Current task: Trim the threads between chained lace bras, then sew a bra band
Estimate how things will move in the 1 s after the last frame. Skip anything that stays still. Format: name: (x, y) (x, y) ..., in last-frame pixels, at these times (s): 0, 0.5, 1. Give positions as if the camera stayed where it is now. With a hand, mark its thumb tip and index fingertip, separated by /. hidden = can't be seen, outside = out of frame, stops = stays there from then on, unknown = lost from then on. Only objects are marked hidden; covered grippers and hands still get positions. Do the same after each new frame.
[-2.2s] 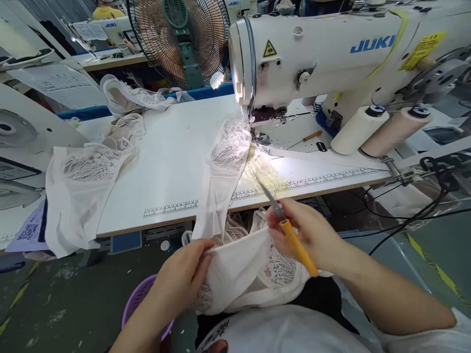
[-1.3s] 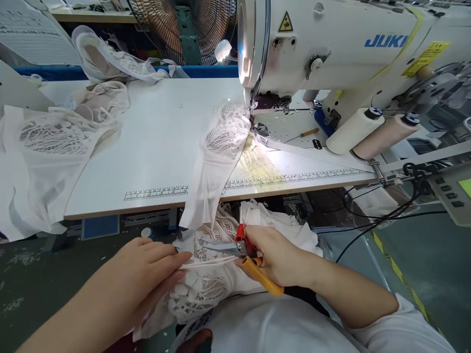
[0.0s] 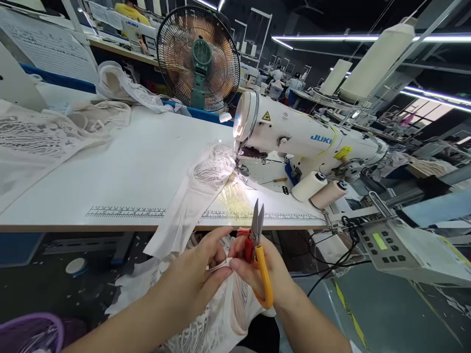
scissors with orange and red handles: (258, 250) (247, 254) (243, 281)
pale pink lace bra: (217, 314) (211, 308) (206, 306)
left hand: (222, 262)/(232, 231) (223, 259)/(214, 275) (220, 260)/(207, 271)
right hand: (228, 269)/(239, 256) (236, 282)/(235, 267) (235, 315)/(248, 293)

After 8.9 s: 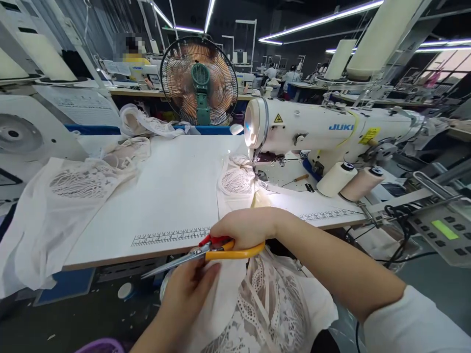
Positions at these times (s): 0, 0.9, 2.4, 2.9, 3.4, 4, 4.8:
scissors with orange and red handles: (208, 251) (214, 224) (256, 273) (248, 271) (256, 266) (268, 260) (275, 288)
pale pink lace bra: (224, 299) (224, 287) (217, 290) (215, 296) (218, 296) (258, 306) (259, 315)
left hand: (216, 268)/(216, 263) (228, 244)/(221, 249) (220, 245)/(215, 247) (220, 246)/(212, 259) (223, 249)/(216, 258) (245, 279)/(246, 267) (252, 299)/(252, 311)
right hand: (228, 252)/(230, 246) (235, 236)/(236, 231) (251, 291)/(273, 300) (239, 298)/(261, 295) unknown

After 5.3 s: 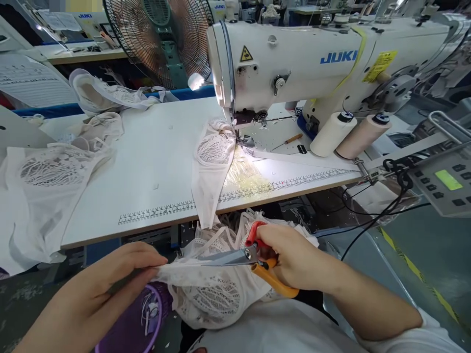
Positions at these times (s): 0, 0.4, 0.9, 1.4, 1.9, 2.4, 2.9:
scissors with orange and red handles: (254, 256) (288, 255) (268, 233) (266, 229) (257, 230) (262, 243) (265, 244)
pale pink lace bra: (215, 289) (225, 287) (241, 286) (241, 281) (229, 279) stops
left hand: (150, 274)/(162, 264) (210, 248)/(208, 215) (237, 239)/(241, 229) (235, 236)/(228, 261) (229, 232)/(209, 252) (232, 230)/(222, 246) (231, 232)/(214, 247)
right hand: (270, 268)/(268, 262) (270, 263)/(282, 257) (239, 242)/(247, 230) (238, 233)/(243, 227) (249, 264)/(252, 240) (258, 276)/(269, 252) (251, 265)/(272, 254)

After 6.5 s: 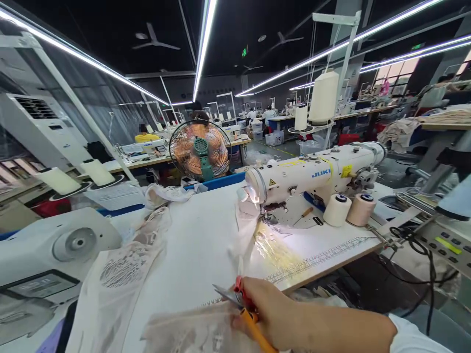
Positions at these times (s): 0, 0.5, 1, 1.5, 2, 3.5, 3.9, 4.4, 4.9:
scissors with orange and red handles: (245, 310) (235, 283) (228, 263) (221, 270) (218, 266) (252, 305) (251, 309) (254, 310) (256, 297)
pale pink lace bra: hidden hidden (221, 334) (242, 302) (240, 299) (233, 314) (231, 316) (235, 316) (240, 313)

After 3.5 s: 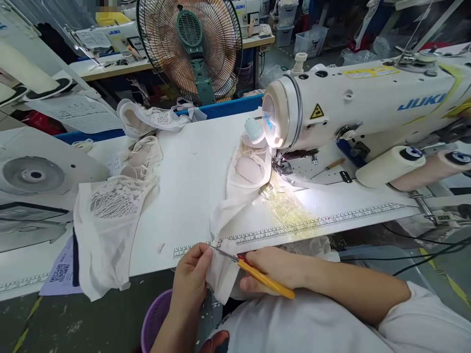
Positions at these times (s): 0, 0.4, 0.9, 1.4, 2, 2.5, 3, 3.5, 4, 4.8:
scissors with orange and red handles: (245, 265) (243, 265) (246, 266) (250, 258) (247, 259) (273, 236) (263, 265) (274, 264) (282, 254) (274, 260)
pale pink lace bra: (222, 273) (221, 273) (225, 273) (231, 274) (247, 287) (247, 280) (250, 282) (236, 287) (256, 301) (248, 298)
left hand: (212, 248)/(210, 261) (212, 247)/(208, 261) (214, 249)/(212, 265) (220, 253)/(220, 263) (236, 275)/(239, 275) (226, 271)/(229, 278) (228, 277)/(236, 283) (200, 272)/(202, 268) (243, 267)/(241, 244) (242, 253)/(239, 266)
right hand: (237, 292)/(259, 281) (234, 293)/(253, 281) (238, 288)/(252, 281) (240, 278)/(259, 269) (259, 274)/(262, 266) (270, 249)/(284, 246) (271, 278)/(270, 271) (275, 275)/(281, 270) (260, 267)/(258, 254) (278, 294)/(277, 270)

